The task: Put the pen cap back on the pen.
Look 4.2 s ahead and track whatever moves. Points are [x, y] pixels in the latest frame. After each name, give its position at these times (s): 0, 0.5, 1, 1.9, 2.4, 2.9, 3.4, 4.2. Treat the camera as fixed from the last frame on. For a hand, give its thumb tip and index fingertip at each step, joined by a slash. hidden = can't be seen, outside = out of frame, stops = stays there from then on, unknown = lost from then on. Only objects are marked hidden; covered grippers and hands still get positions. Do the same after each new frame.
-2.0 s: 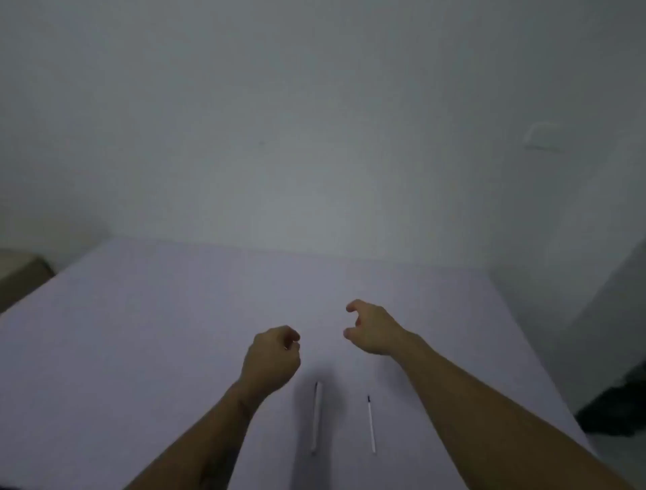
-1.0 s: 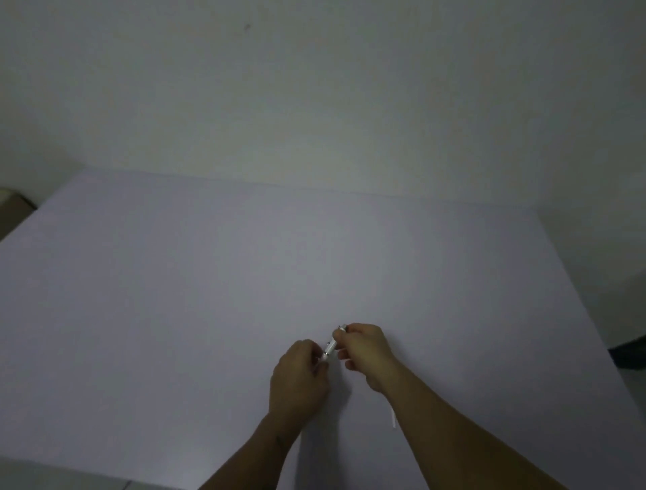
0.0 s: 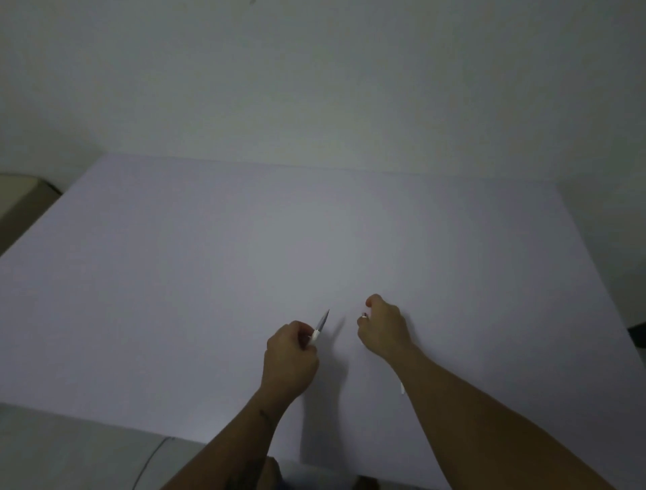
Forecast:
white pen barrel: [313, 338] [331, 327] [343, 334] [261, 326] [249, 320] [245, 316] [242, 314] [239, 317]
silver pen tip cone: [323, 320] [342, 309] [356, 312] [290, 309] [280, 305] [278, 299] [278, 296] [273, 299]
left hand: [310, 347]/[314, 337] [328, 336]/[330, 325] [335, 337]/[341, 327] [265, 326]/[275, 320] [256, 323]/[265, 317] [253, 318]/[261, 311] [252, 316]/[257, 309] [249, 318]/[254, 311]
right hand: [365, 319]/[367, 310] [344, 314]/[338, 317] [360, 317]/[347, 310] [293, 308]/[288, 306] [284, 307]/[276, 303] [282, 302]/[274, 296] [282, 300]/[273, 294] [274, 302]/[270, 299]

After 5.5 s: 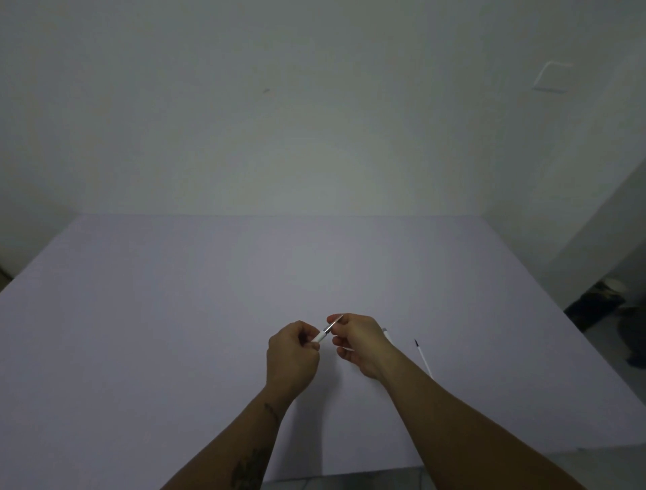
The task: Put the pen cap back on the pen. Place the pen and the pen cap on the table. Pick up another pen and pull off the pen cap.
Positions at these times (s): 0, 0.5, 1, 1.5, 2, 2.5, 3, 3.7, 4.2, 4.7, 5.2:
white pen barrel: [318, 338] [318, 337] [324, 338] [334, 335] [338, 335] [348, 332] [377, 337] [371, 354] [391, 336] [401, 352] [398, 354]
silver pen tip cone: [332, 324] [332, 325] [339, 324] [348, 322] [361, 314] [386, 309] [405, 329] hidden hidden [398, 339] [398, 339]
clear refill with black ink: hidden hidden hidden hidden [352, 326] [363, 315] [391, 317] [382, 332] [406, 317] [459, 355] hidden
left hand: [312, 345]/[318, 337] [312, 344]/[319, 337] [318, 344]/[325, 338] [328, 342]/[335, 335] [331, 341]/[339, 336] [345, 339]/[347, 334] [378, 342]/[376, 334] [372, 360]/[370, 351] [393, 343]/[391, 338] [401, 358]/[400, 352] [397, 361]/[398, 356]
right hand: [337, 329]/[327, 322] [333, 326]/[326, 327] [342, 330]/[333, 323] [347, 325]/[342, 326] [362, 319]/[355, 312] [391, 315]/[382, 309] [411, 331]/[407, 332] [392, 330]/[400, 324] [398, 319]/[395, 321] [449, 347]/[449, 351] [428, 353]/[428, 350]

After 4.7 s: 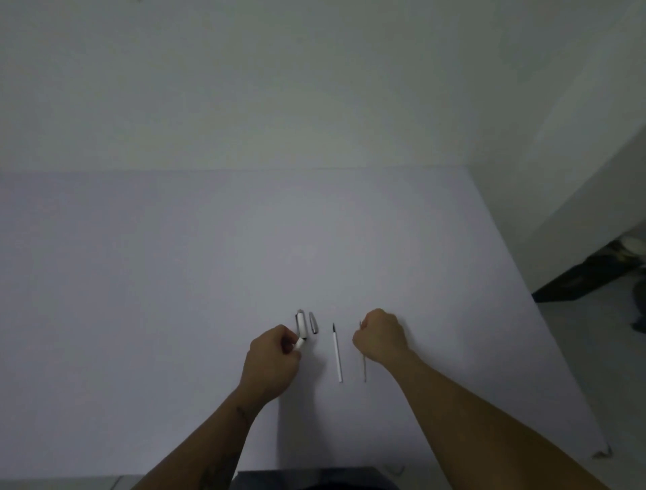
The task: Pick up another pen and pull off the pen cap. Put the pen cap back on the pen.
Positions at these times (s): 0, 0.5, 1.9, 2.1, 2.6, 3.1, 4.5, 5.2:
white pen barrel: [299, 345] [291, 348] [196, 353] [204, 350] [230, 336] [249, 331] [192, 362] [191, 361]
silver pen tip cone: [313, 323] [313, 323] [313, 323] [313, 323] [313, 323] [310, 317] [233, 323] [218, 344]
white pen refill: [337, 354] [338, 355] [189, 348] [206, 338] [234, 320] [255, 316] [198, 352] hidden
clear refill with black ink: [363, 352] hidden [345, 360] stops
left hand: [296, 351]/[297, 345] [288, 356]/[290, 351] [192, 360]/[198, 355] [203, 357]/[205, 354] [231, 343]/[231, 340] [249, 340]/[249, 335] [192, 366]/[193, 362] [189, 367]/[192, 362]
right hand: [364, 338]/[365, 341] [334, 345]/[339, 339] [206, 336]/[197, 338] [219, 340]/[216, 329] [315, 332]/[314, 319] [304, 316]/[314, 319] [227, 332]/[219, 326] [208, 347]/[206, 352]

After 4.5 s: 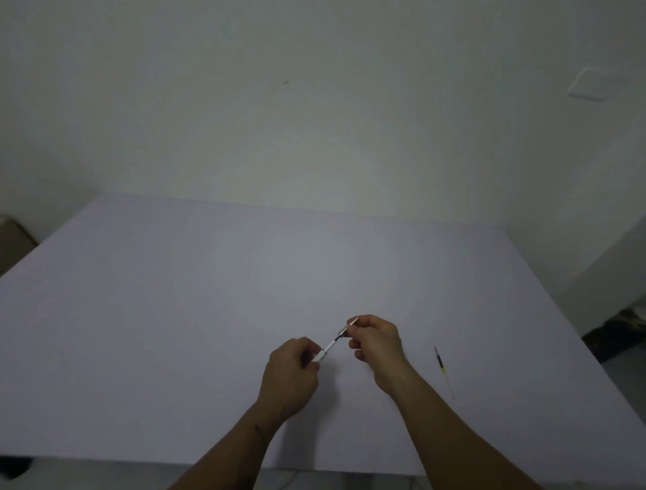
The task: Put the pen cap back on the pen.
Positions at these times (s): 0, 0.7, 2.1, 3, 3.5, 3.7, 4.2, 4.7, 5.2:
white pen barrel: [318, 357] [317, 356] [306, 364] [308, 365] [312, 361] [312, 360] [312, 360] [316, 359] [324, 357]
silver pen tip cone: [347, 327] [332, 346] [326, 354] [326, 359] [332, 357] [329, 357] [330, 356] [330, 356] [338, 354]
left hand: [317, 361]/[320, 356] [314, 361]/[318, 356] [300, 368]/[306, 365] [304, 368]/[309, 362] [308, 366]/[312, 360] [307, 367]/[312, 360] [305, 365]/[312, 360] [310, 364]/[315, 359] [317, 362]/[324, 356]
right hand: [352, 331]/[345, 325] [335, 344]/[332, 348] [321, 357]/[324, 352] [326, 355]/[330, 365] [328, 362]/[333, 361] [331, 357]/[331, 360] [334, 358]/[333, 359] [335, 352]/[333, 361] [345, 352]/[344, 357]

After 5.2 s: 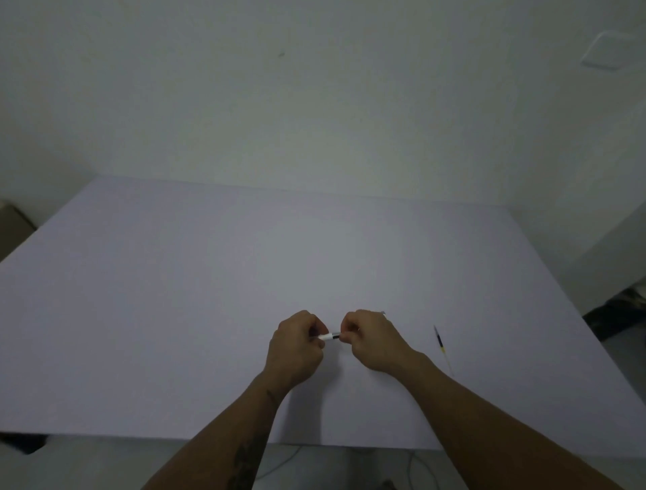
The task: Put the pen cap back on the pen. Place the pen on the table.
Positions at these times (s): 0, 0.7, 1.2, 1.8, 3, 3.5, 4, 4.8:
white pen barrel: [324, 337] [350, 321] [361, 321] [344, 341] [307, 327] [344, 319] [419, 338] [421, 369]
white pen cap: [383, 314] hidden hidden [392, 311] [321, 311] [362, 297] [422, 300] [415, 324]
silver pen tip cone: [338, 334] [366, 319] [374, 318] [353, 330] [314, 321] hidden hidden hidden
left hand: [317, 342]/[323, 336] [344, 326]/[351, 320] [355, 326]/[362, 318] [341, 344]/[343, 342] [303, 331]/[307, 328] [344, 326]/[343, 321] [380, 340]/[368, 313] [376, 369]/[351, 334]
right hand: [345, 332]/[343, 337] [367, 324]/[369, 317] [376, 316]/[378, 316] [384, 317]/[391, 315] [325, 302]/[324, 303] [353, 311]/[349, 312] [417, 312]/[412, 308] [410, 339]/[413, 324]

